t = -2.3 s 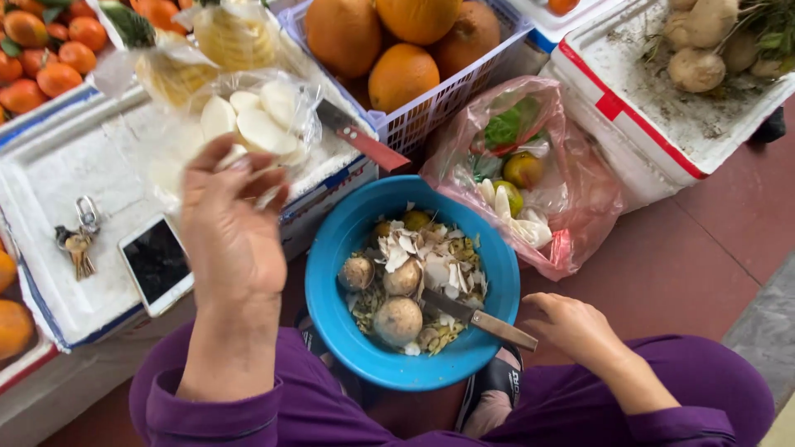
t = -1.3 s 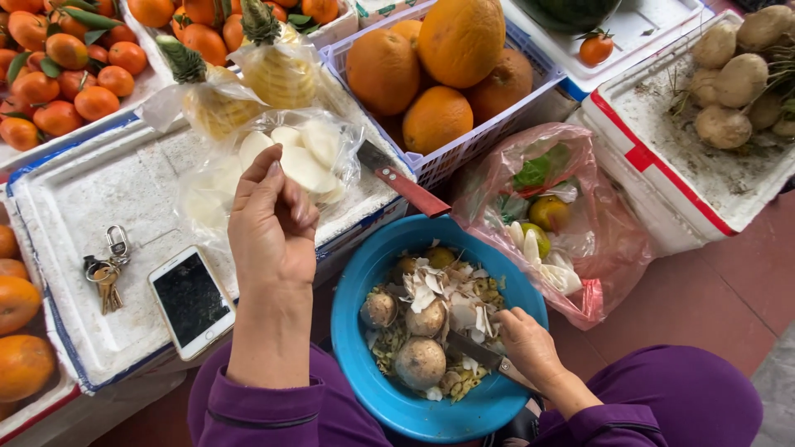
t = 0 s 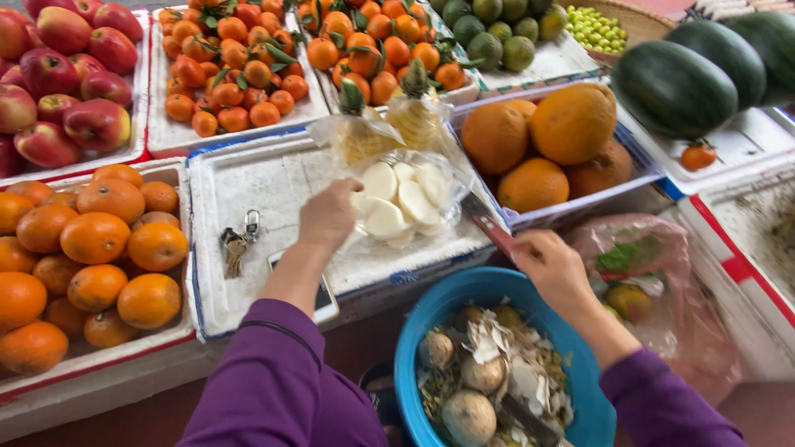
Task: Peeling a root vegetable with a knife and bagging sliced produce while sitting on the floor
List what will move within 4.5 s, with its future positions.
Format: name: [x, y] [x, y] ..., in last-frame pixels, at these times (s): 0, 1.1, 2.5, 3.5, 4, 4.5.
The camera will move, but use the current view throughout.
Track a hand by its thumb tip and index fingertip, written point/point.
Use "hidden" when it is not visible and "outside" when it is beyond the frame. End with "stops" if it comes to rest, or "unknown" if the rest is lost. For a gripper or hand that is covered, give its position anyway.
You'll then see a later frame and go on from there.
clear plastic bag of white slices: [400, 199] [392, 182] [385, 186] [378, 174] [363, 168] [370, 177]
left hand: [342, 202]/[362, 189] [364, 188]/[362, 158] [319, 179]/[327, 151] [304, 157]/[311, 144] [279, 151]/[288, 132] [308, 163]/[289, 121]
right hand: [511, 260]/[511, 245] [449, 161]/[434, 147] [444, 180]/[432, 162] [454, 117]/[436, 82] [496, 102]/[434, 90] [442, 136]/[467, 120]

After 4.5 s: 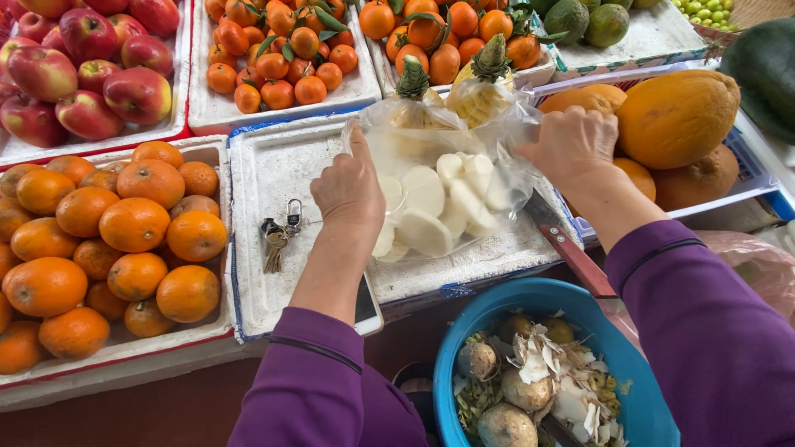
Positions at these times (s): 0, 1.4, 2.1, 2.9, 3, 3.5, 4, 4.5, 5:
wooden-handled knife: [576, 445] [576, 445] outside [611, 413] [631, 437] outside outside outside outside
clear plastic bag of white slices: [437, 196] [459, 201] stops
left hand: [370, 177]/[352, 128] [432, 227]/[421, 189] [567, 349]/[557, 332] [541, 338]/[534, 320] [538, 332]/[533, 316] [553, 335]/[549, 318] [505, 325]/[514, 319] [492, 366]/[489, 351] [496, 381]/[490, 340]
right hand: [522, 148]/[556, 130] [503, 237]/[492, 162] outside/[611, 438] [596, 431]/[590, 395] [630, 441]/[627, 409] outside outside outside outside

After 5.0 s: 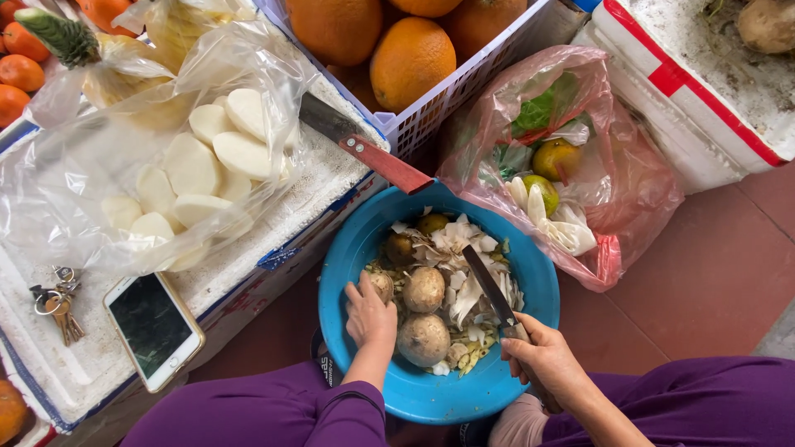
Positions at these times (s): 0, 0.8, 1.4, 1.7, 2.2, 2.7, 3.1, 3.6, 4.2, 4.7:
wooden-handled knife: [512, 327] [533, 339] outside [570, 446] [535, 404] [528, 389] [527, 384] [509, 363] [549, 372] [547, 355]
round jicama root: [378, 287] [406, 272] [462, 298] [445, 296] [438, 296] [442, 301] [445, 301] [445, 297] [472, 286] [483, 272]
left hand: [386, 306]/[364, 273] [409, 291]/[383, 267] [433, 330]/[462, 290] [425, 314]/[458, 291] [413, 298]/[445, 283] [418, 301]/[443, 285] [424, 305]/[448, 286] [441, 326]/[435, 279] [383, 310]/[388, 267] [480, 333]/[453, 293]
right hand: [507, 344]/[500, 320] [512, 346]/[512, 288] outside/[581, 341] [539, 420]/[527, 334] [497, 392]/[497, 322] [482, 380]/[488, 309] [478, 367]/[483, 298] [486, 343]/[479, 289] [527, 329]/[515, 292] [525, 309]/[518, 279]

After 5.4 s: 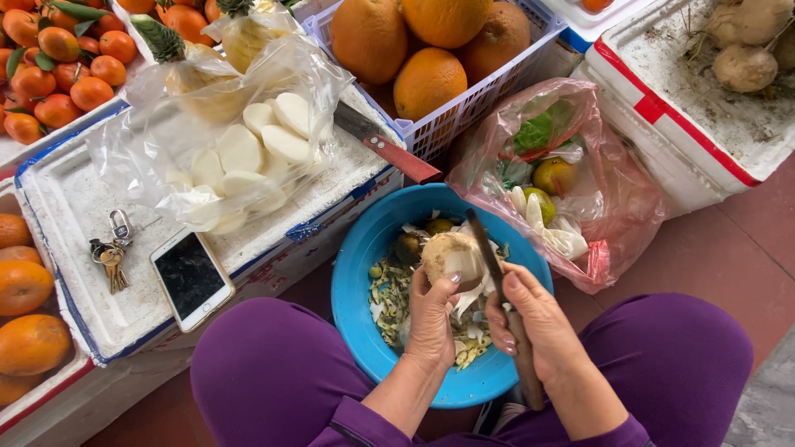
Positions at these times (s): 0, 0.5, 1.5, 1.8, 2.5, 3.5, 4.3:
wooden-handled knife: [507, 308] [520, 295] [532, 318] [522, 319] [530, 308] [525, 321] [543, 324]
round jicama root: [452, 261] [455, 262] [455, 260] [463, 274] [464, 276] [470, 299] [468, 306]
left hand: [451, 282]/[443, 259] [446, 282]/[447, 260] [446, 266]/[445, 258] [454, 287]/[456, 268] [454, 296]/[455, 265] [461, 311]/[471, 289] [457, 323]/[464, 296]
right hand: [512, 276]/[491, 263] [526, 266]/[514, 261] [516, 306]/[517, 246] [491, 326]/[492, 264] [527, 286]/[512, 264] [505, 341]/[488, 272] [519, 297]/[494, 273]

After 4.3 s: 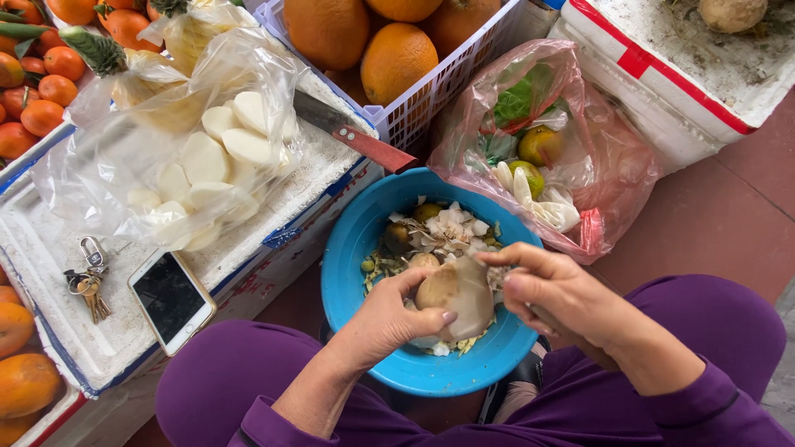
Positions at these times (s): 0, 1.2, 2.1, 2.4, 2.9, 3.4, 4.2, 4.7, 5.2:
wooden-handled knife: [534, 308] [518, 299] [519, 313] [537, 304] [525, 325] [537, 288] [508, 293] [528, 280] [513, 285]
round jicama root: [455, 298] [452, 286] [448, 277] [453, 293] [446, 284] [452, 299] [461, 306] [487, 270] [471, 263]
left hand: [444, 319]/[451, 287] [437, 311]/[446, 266] [434, 298]/[443, 264] [442, 311]/[449, 277] [439, 297]/[445, 269] [443, 316]/[449, 286] [443, 295]/[426, 251] [139, 404]/[162, 356] outside/[216, 402]
right hand: [507, 283]/[479, 260] [513, 278]/[490, 252] [493, 328]/[490, 252] [513, 272]/[490, 231] [502, 345]/[505, 255] [508, 252]/[500, 205] [489, 295]/[467, 239] [515, 262]/[506, 219] [500, 265]/[492, 233]

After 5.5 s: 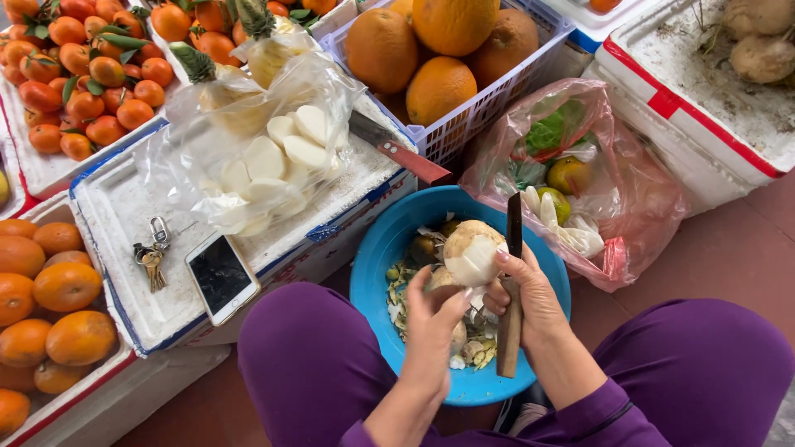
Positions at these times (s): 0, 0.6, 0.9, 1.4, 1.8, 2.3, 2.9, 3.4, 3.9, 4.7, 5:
wooden-handled knife: [512, 286] [527, 298] [511, 308] [507, 304] [501, 298] [541, 291] [522, 312] [517, 309] [552, 292] [531, 322] [516, 304]
round jicama root: [475, 252] [452, 260] [459, 267] [457, 270] [455, 272] [471, 278] [464, 276] stops
left hand: [462, 301]/[431, 267] [447, 278]/[444, 258] [460, 288]/[447, 266] [458, 292]/[445, 269] [457, 289]/[441, 268] [458, 295]/[464, 260] [456, 289]/[456, 270] [459, 293]/[451, 271] [453, 294]/[462, 263] stops
right hand: [503, 259]/[503, 244] [512, 278]/[529, 227] [485, 319]/[493, 256] [481, 316]/[482, 259] [489, 294]/[481, 262] [538, 259]/[520, 254] [509, 315]/[508, 253] [491, 318]/[489, 267] [550, 259]/[523, 249] [497, 327]/[495, 262] [498, 313]/[494, 265]

